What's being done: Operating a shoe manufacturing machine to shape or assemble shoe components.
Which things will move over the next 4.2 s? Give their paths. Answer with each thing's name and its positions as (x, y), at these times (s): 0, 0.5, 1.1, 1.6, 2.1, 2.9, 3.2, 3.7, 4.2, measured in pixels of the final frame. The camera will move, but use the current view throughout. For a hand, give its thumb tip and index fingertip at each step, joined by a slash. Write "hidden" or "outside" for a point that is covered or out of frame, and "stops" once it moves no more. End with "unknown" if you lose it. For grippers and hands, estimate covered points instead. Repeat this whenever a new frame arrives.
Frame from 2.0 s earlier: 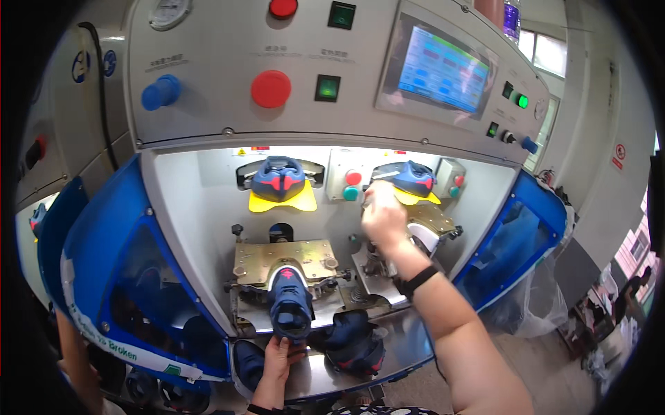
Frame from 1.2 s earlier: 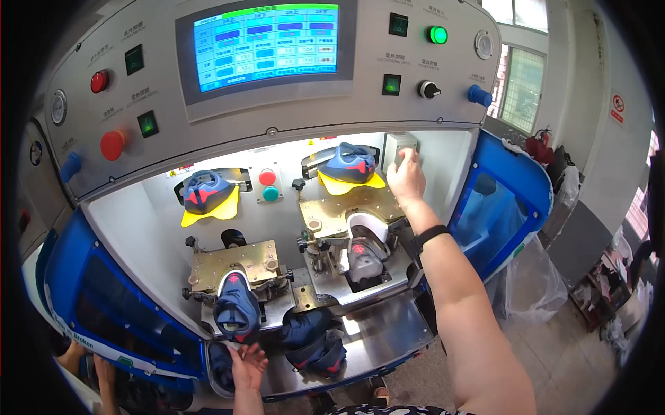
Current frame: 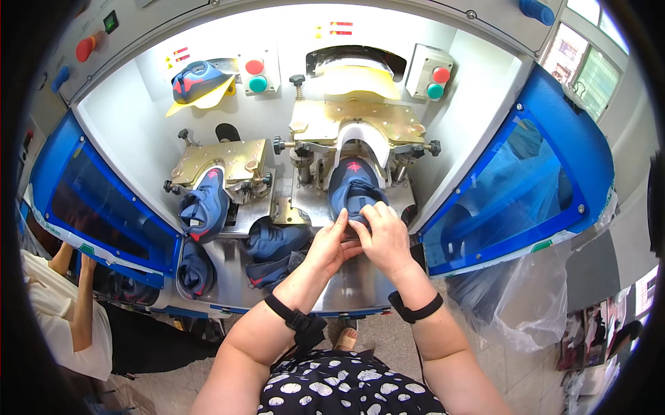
navy shoe upper with red heel: hidden hidden hidden hidden hidden (387, 288) (325, 226) (366, 65) (370, 67)
left hand: (341, 211)/(355, 221) (342, 213)/(354, 222) (342, 222)/(354, 233) (338, 222)/(349, 234) (339, 219)/(349, 231) (358, 322)/(374, 293) (295, 247)/(326, 236) (229, 265)/(253, 252) (233, 264)/(249, 261)
right hand: (356, 223)/(365, 217) (348, 205)/(362, 180) (338, 215)/(344, 193) (400, 265)/(405, 253) (479, 303)/(490, 302) (436, 294)/(466, 276) (333, 296)/(344, 280) (369, 73)/(377, 56) (417, 116)/(427, 98)

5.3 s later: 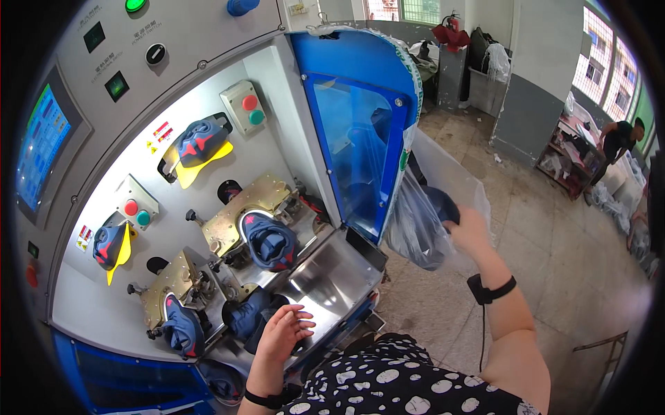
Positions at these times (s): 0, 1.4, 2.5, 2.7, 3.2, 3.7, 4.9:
navy shoe upper with red heel: (183, 327) (183, 327) (183, 327) (183, 327) (185, 327) (212, 391) (212, 377)
navy shoe upper with red heel: (436, 207) (312, 287) (317, 285) stops
left hand: (289, 312)/(301, 308) (292, 341)/(254, 339) (209, 373)/(212, 368) (193, 355)/(203, 349) (186, 345)/(200, 342) (218, 411)/(227, 404) (203, 380)/(210, 381)
right hand: (447, 222)/(451, 208) (325, 280)/(315, 255) (147, 280)/(161, 286) (213, 331)/(223, 337) (304, 374)/(313, 371) (259, 373)/(261, 371) (105, 264)/(107, 254)

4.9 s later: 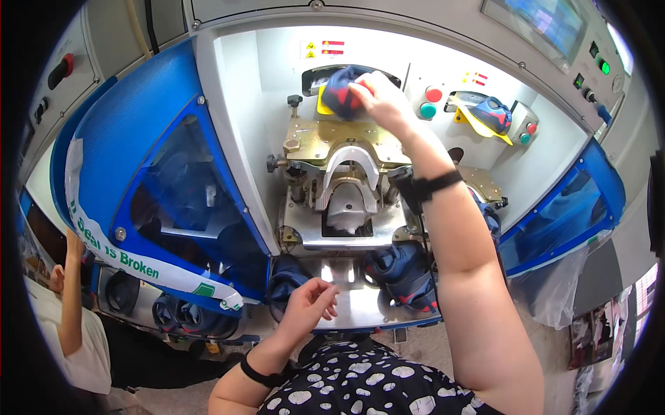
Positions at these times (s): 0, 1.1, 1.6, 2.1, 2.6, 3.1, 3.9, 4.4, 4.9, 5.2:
navy shoe upper with red heel: (347, 92) (346, 212) (347, 213) (348, 221) stops
navy shoe upper with red heel: (416, 287) (416, 287) (416, 287) (416, 287) (395, 289) (398, 241) (345, 109) (354, 85) stops
left hand: (331, 290)/(334, 295) (332, 240)/(343, 244) (329, 251)/(340, 255) (322, 255)/(331, 256) (403, 301)/(396, 281) (407, 288)/(407, 267) (316, 292)/(329, 282) (318, 289)/(332, 281) (370, 298)/(380, 296) (402, 281)/(405, 287)
right hand: (351, 93)/(356, 89) (346, 244)/(362, 217) (330, 249)/(336, 213) (357, 275)/(363, 241) (413, 292)/(413, 275) (419, 297)/(429, 277) (362, 132)/(363, 112) (403, 133)/(405, 116) (433, 210)/(435, 203) (472, 308)/(467, 308)

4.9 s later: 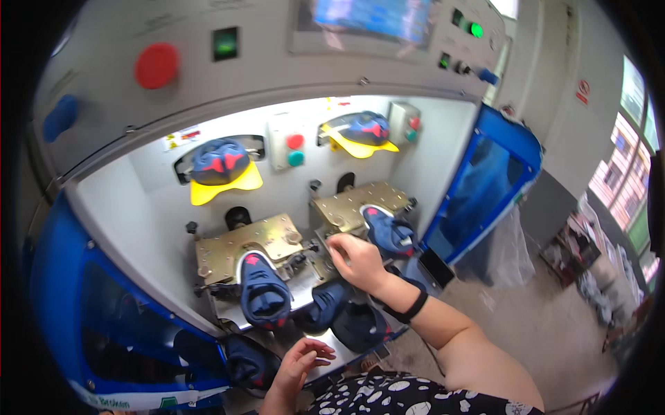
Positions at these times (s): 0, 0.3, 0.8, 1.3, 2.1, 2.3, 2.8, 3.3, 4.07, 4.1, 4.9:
navy shoe upper with red heel: (390, 232) (390, 232) (396, 225) (403, 245) (418, 293) (427, 276) stops
navy shoe upper with red heel: (365, 129) (365, 129) (365, 129) (365, 129) (365, 129) (365, 129) (365, 126) (370, 201) (381, 233) (381, 233) (376, 236)
left hand: (313, 353)/(323, 346) (337, 324)/(344, 327) (385, 246)/(379, 254) (380, 272)/(366, 260) (400, 314)/(388, 304) (410, 294)/(396, 298) (411, 283)/(409, 278) (369, 304)/(371, 299) (386, 245)/(394, 250) (386, 245)/(394, 250) (381, 244)/(386, 252)
right hand: (335, 252)/(335, 245) (427, 307)/(423, 309) (424, 317)/(420, 318) (405, 291)/(407, 277) (419, 301)/(416, 295) (436, 298)/(435, 286) (395, 155)/(398, 138) (392, 239)/(401, 233) (404, 251)/(407, 244) (403, 251)/(407, 244) (386, 232)/(380, 220)

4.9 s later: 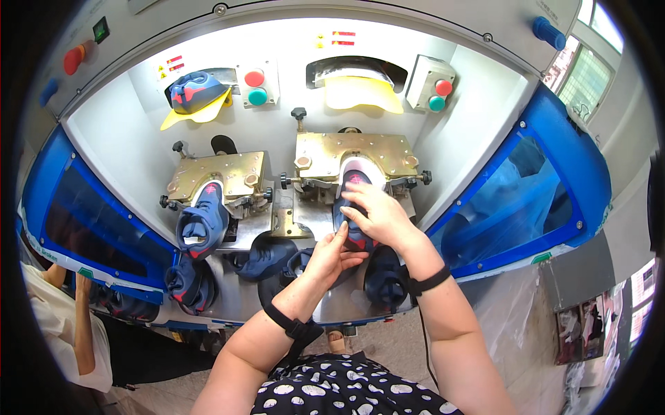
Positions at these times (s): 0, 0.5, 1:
left hand: (343, 223)/(353, 233) (342, 236)/(351, 251) (361, 234)/(357, 246)
right hand: (345, 211)/(349, 194) (347, 221)/(351, 209) (373, 219)/(374, 207)

